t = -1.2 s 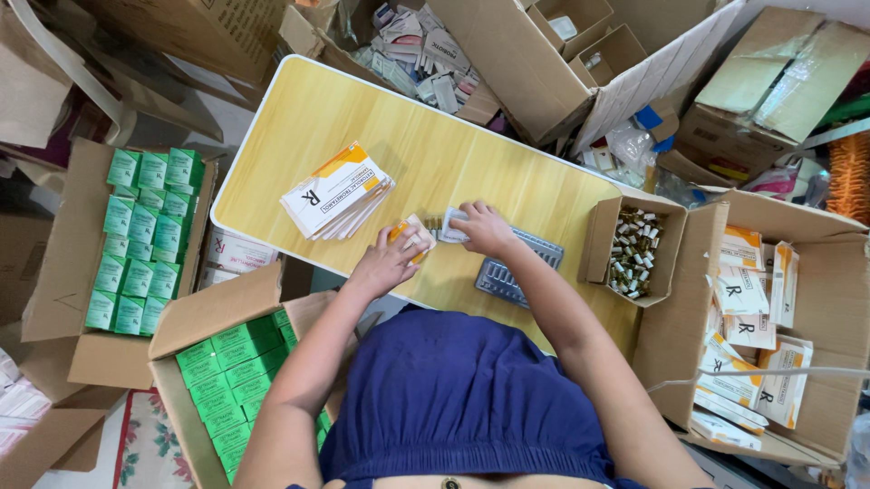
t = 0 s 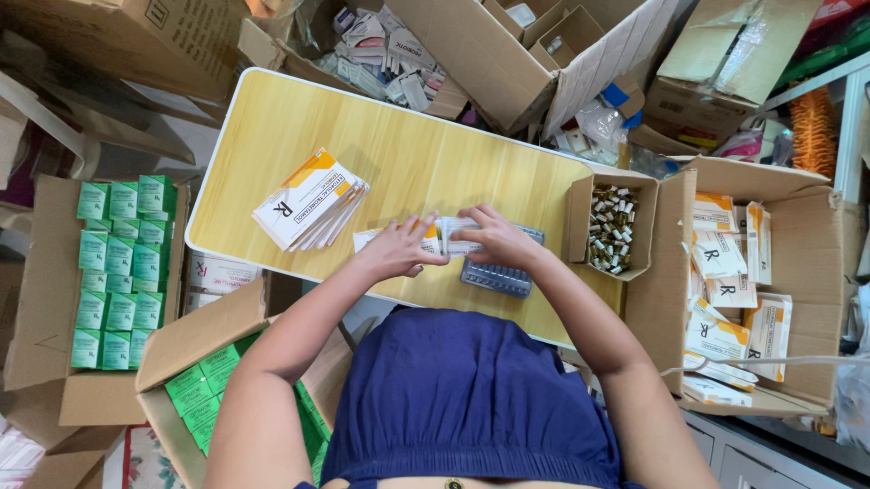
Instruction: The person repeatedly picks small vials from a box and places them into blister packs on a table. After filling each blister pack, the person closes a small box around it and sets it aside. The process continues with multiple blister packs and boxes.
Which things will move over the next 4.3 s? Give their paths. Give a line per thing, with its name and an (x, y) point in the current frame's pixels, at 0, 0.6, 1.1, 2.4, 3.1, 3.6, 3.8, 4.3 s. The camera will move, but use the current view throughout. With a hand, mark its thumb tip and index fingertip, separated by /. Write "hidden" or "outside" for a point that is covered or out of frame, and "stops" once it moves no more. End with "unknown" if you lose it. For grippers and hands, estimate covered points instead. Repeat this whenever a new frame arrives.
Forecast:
white and orange medicine box: (398, 243) (403, 240) (407, 234) (445, 221) (442, 228) (434, 225) (438, 207) (306, 180)
left hand: (416, 266)/(444, 255) (418, 266)/(447, 230) (427, 259)/(447, 218) (465, 243)/(436, 200) (463, 242)/(431, 202) (454, 241)/(423, 200) (460, 227)/(419, 175) (349, 201)/(304, 134)
right hand: (473, 258)/(455, 240) (474, 264)/(451, 242) (487, 218)/(500, 196) (456, 229)/(463, 226) (450, 232)/(454, 225) (441, 252)/(437, 224) (455, 229)/(457, 202) (476, 234)/(478, 210)

